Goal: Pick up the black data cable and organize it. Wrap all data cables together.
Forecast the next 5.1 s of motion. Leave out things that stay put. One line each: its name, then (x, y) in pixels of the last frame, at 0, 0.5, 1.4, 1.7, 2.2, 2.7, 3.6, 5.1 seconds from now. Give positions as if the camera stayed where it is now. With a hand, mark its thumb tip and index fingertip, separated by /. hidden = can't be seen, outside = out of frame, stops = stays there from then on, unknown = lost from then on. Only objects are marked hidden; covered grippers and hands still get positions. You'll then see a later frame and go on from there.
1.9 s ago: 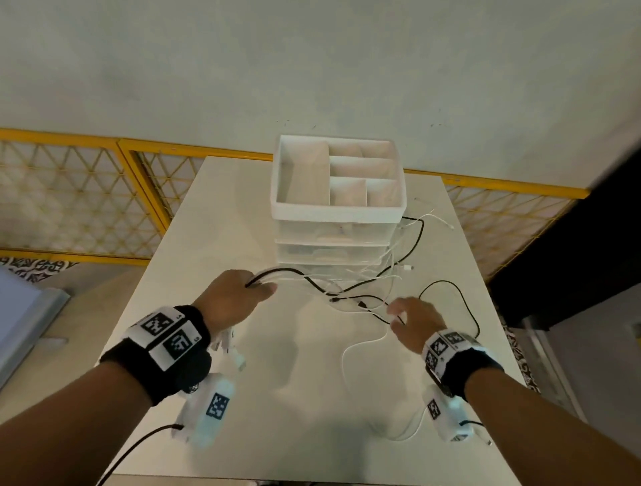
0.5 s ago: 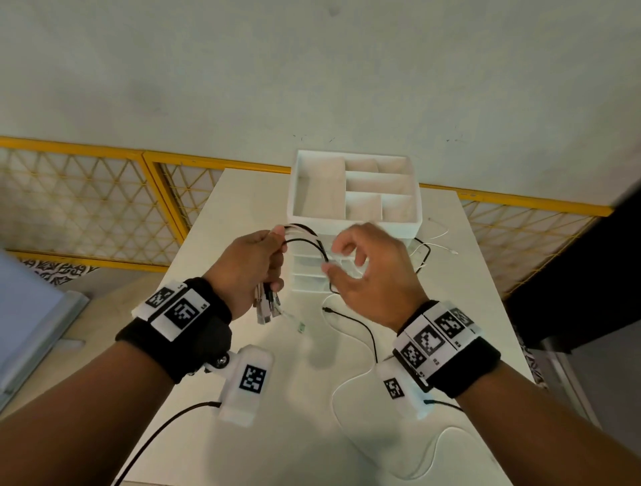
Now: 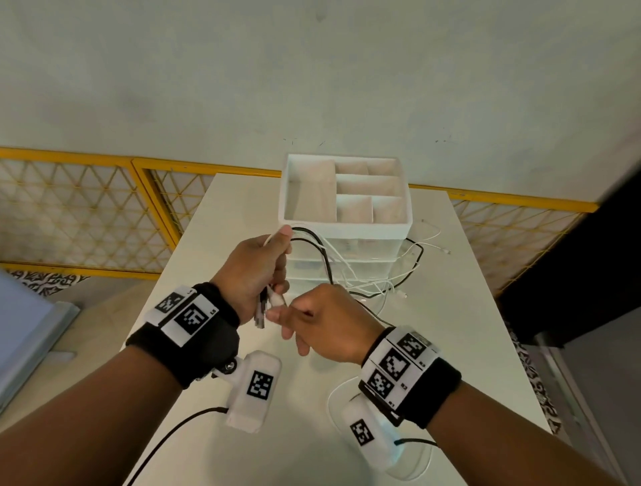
bundle of black and white data cables: (312, 246) (320, 254) (325, 270) (335, 281) (316, 274) (308, 261) (308, 272) (299, 280)
left hand: (294, 223)/(287, 252) (308, 249)/(300, 279) (271, 245)/(276, 269) (293, 256)/(297, 280) (318, 259)/(323, 281) (305, 253)/(302, 275) (270, 237)/(260, 259) (283, 246)/(303, 273)
right hand: (269, 311)/(289, 340) (336, 251)/(354, 250) (438, 421)/(436, 422) (414, 398)/(420, 394) (332, 287)/(326, 277) (312, 263)/(321, 264) (428, 169)/(434, 166) (306, 279)/(296, 262)

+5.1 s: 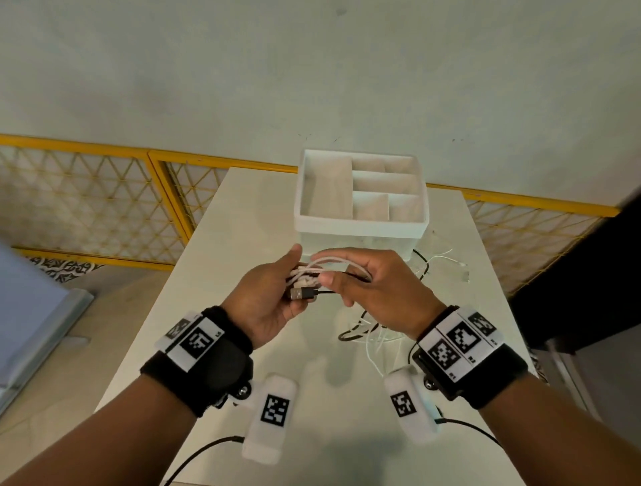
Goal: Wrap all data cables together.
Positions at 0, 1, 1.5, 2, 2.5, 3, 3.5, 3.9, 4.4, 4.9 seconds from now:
bundle of black and white data cables: (316, 276) (321, 277) (325, 284) (332, 285) (334, 286) (326, 283) (326, 273) (330, 277) (328, 284) (323, 294)
left hand: (300, 241)/(319, 269) (311, 250)/(321, 265) (314, 261)/(321, 274) (325, 246)/(329, 269) (308, 251)/(301, 266) (311, 246)/(334, 270) (304, 231)/(315, 258) (311, 239)/(330, 261) (314, 254)/(325, 271) (317, 243)/(333, 291)
right hand: (324, 275)/(313, 258) (342, 264)/(328, 259) (352, 259)/(350, 264) (362, 252)/(360, 258) (351, 274)/(349, 280) (340, 264)/(347, 269) (342, 276)/(342, 275) (327, 273)/(329, 275) (311, 287)/(314, 269) (317, 285)/(305, 267)

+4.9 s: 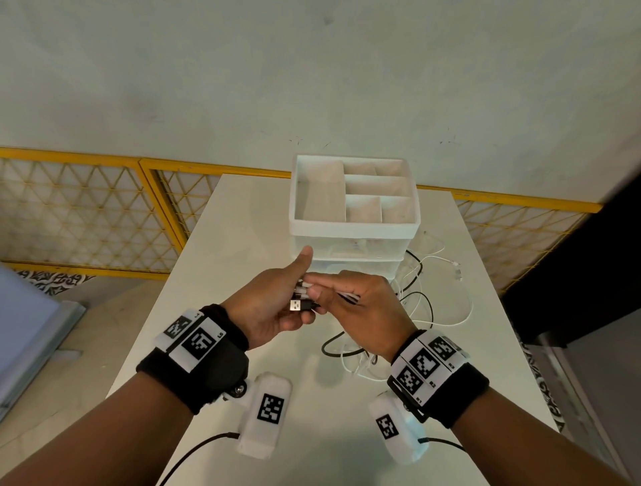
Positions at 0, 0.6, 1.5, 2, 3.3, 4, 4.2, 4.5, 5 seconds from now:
bundle of black and white data cables: (320, 296) (317, 290) (321, 284) (342, 266) (324, 223) (336, 233) (336, 230) (350, 227) (356, 223)
left hand: (313, 245)/(330, 292) (313, 251)/(318, 285) (287, 276)/(282, 297) (363, 219)/(332, 271) (251, 195)/(254, 203) (267, 182)/(259, 214) (282, 174)/(280, 202) (254, 198)/(254, 229) (281, 186)/(277, 217)
right hand: (314, 287)/(302, 270) (315, 283)/(300, 264) (346, 275)/(346, 280) (352, 264)/(343, 251) (426, 256)/(437, 267) (465, 271)/(460, 277) (447, 303)/(452, 316) (491, 222)/(497, 207) (486, 232)/(477, 234)

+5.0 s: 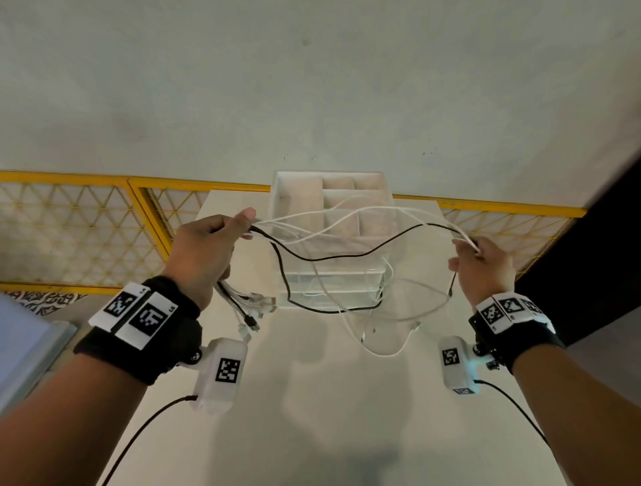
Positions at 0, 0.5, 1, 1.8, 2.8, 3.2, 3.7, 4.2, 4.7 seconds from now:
bundle of black and white data cables: (330, 238) (303, 248) (311, 259) (324, 208) (302, 222) (301, 223) (304, 232) (319, 250) (333, 252)
left hand: (251, 205)/(249, 235) (293, 208)/(263, 241) (253, 283)/(241, 314) (303, 175)/(291, 221) (238, 174)/(240, 214) (207, 160)/(212, 197) (264, 179)/(255, 219) (297, 207)/(277, 250) (290, 211)/(271, 250)
right hand: (461, 242)/(453, 244) (324, 260)/(329, 196) (348, 232)/(357, 228) (338, 232)/(366, 247) (400, 322)/(401, 329) (424, 329)/(431, 341) (415, 297)/(417, 262) (326, 300)/(340, 313) (408, 298)/(416, 304)

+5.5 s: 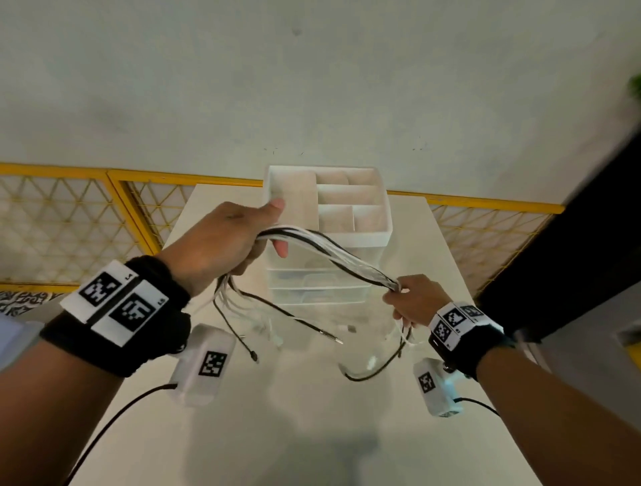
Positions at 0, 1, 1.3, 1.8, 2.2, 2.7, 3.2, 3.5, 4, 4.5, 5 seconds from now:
bundle of black and white data cables: (325, 248) (355, 292) (367, 285) (376, 336) (345, 309) (332, 321) (326, 340) (313, 292) (308, 286) (305, 293) (308, 288)
left hand: (285, 197)/(286, 252) (323, 266)/(289, 298) (329, 271)/(306, 302) (357, 304)/(333, 326) (356, 317)/(329, 323) (280, 319)/(261, 336) (309, 307)/(286, 329) (311, 312)/(298, 320) (275, 242)/(316, 278) (298, 242)/(312, 282) (294, 253)/(305, 278)
right hand: (386, 298)/(388, 305) (409, 247)/(410, 242) (420, 227)/(411, 216) (415, 309)/(423, 299) (348, 322)/(351, 325) (394, 321)/(389, 318) (334, 357)/(320, 324) (326, 299)/(317, 289) (333, 278)/(318, 270) (307, 283)/(295, 266) (307, 284)/(295, 266)

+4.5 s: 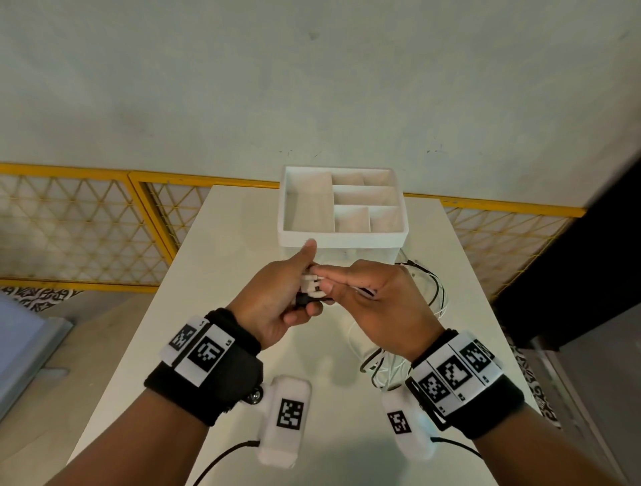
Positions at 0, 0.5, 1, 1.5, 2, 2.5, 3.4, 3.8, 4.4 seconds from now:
bundle of black and white data cables: (322, 291) (326, 286) (332, 277) (355, 274) (354, 252) (359, 244) (355, 246) (356, 206) (329, 223)
left hand: (316, 241)/(329, 281) (312, 251)/(322, 276) (319, 255)/(326, 278) (367, 232)/(357, 305) (340, 238)/(329, 278) (343, 239)/(333, 275) (336, 233)/(327, 266) (315, 192)/(327, 226) (347, 193)/(360, 233)
right hand: (325, 281)/(314, 264) (325, 281)/(313, 264) (346, 275)/(341, 263) (338, 285)/(334, 285) (379, 250)/(369, 249) (379, 239)/(368, 232) (378, 253)/(361, 232) (405, 229)/(388, 233) (351, 261)/(328, 250)

